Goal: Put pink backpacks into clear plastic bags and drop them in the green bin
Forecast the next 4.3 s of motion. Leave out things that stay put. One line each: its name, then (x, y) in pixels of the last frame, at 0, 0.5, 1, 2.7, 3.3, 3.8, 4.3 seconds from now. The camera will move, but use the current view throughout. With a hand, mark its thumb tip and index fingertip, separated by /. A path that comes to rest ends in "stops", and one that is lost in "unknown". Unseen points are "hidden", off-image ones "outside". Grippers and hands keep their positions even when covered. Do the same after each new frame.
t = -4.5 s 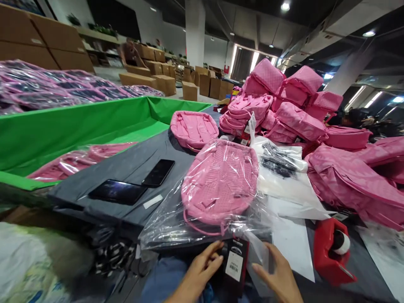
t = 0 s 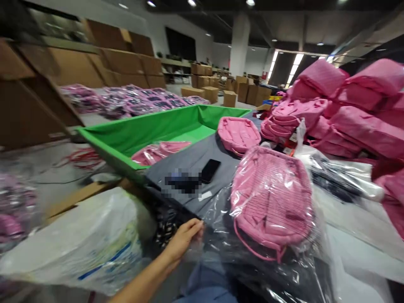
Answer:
pink backpack in clear plastic bag: (271, 199) (268, 198) (266, 199) (263, 194) (262, 195) (268, 196) (265, 195)
left hand: (206, 221)/(201, 233) (197, 230)/(200, 221) (203, 211)/(203, 220) (258, 229)/(245, 231) (255, 228)/(242, 230) (255, 228)/(248, 230) (253, 229)/(248, 228)

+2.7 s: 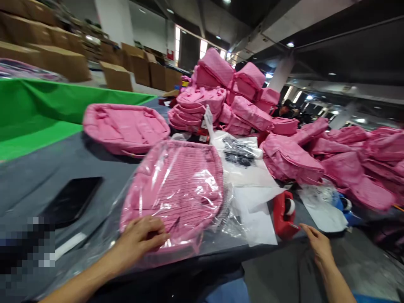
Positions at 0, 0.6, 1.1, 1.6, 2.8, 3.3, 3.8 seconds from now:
strip of clear tape: (297, 226) (300, 237) hidden hidden hidden hidden hidden
left hand: (172, 233)/(159, 245) (170, 234)/(156, 246) (169, 234)/(160, 243) (169, 236)/(162, 239) (133, 237)/(132, 239) stops
right hand: (303, 223)/(301, 227) (299, 228)/(301, 236) (252, 231)/(256, 241) (207, 210)/(211, 208) unknown

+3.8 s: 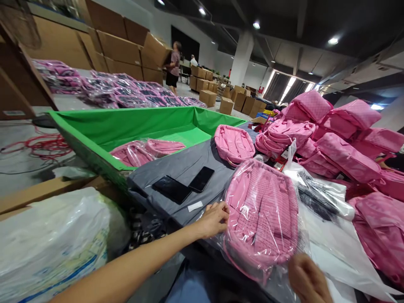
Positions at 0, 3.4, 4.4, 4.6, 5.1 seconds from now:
pink backpack in clear plastic bag: (261, 214) (143, 144) stops
pink backpack: (234, 145) (255, 219) (260, 206) (260, 208) (261, 229)
clear plastic bag: hidden hidden (321, 199) (327, 200) (280, 209)
right hand: (279, 255)/(280, 268) (268, 263)/(269, 249) (305, 200)/(309, 209) (305, 197)/(305, 208) (264, 220)/(264, 228)

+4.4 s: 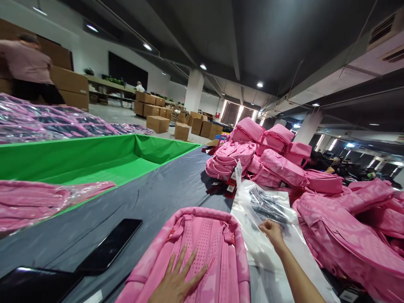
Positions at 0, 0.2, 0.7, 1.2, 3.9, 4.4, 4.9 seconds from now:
pink backpack: (194, 261) (192, 266) outside outside hidden hidden (193, 261)
clear plastic bag: (268, 215) (270, 216) (219, 255) (199, 262) hidden hidden (182, 297)
left hand: outside/(208, 265) outside/(206, 266) (199, 264)/(201, 278) (178, 280)/(182, 249) unknown
right hand: (256, 221)/(261, 230) (251, 221)/(255, 231) (196, 284)/(202, 294) (214, 238)/(213, 253) unknown

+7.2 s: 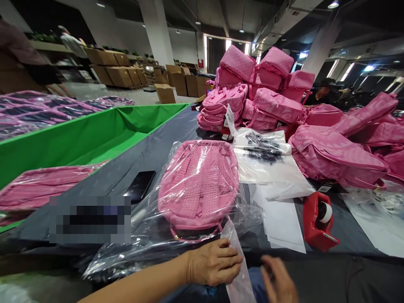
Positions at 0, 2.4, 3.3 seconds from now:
clear plastic bag: (193, 199) (198, 210) (197, 213)
left hand: (236, 274)/(239, 272) (99, 285)/(122, 279) (99, 291)/(104, 270)
right hand: (260, 257)/(260, 246) (266, 251)/(264, 256) (272, 246)/(274, 234)

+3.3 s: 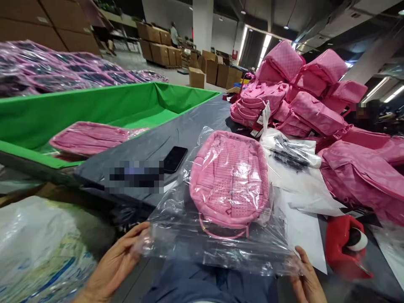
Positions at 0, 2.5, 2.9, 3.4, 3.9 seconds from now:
clear plastic bag: (225, 200) (226, 183) (225, 182) (227, 186) (227, 186)
left hand: (143, 241)/(144, 225) (228, 209)/(215, 214) (228, 208)/(214, 215) (222, 208)/(215, 211) (221, 208)/(216, 212)
right hand: (296, 257)/(295, 245) (362, 248)/(354, 257) (369, 265)/(370, 275) (336, 242)/(333, 260) (257, 196)/(256, 194)

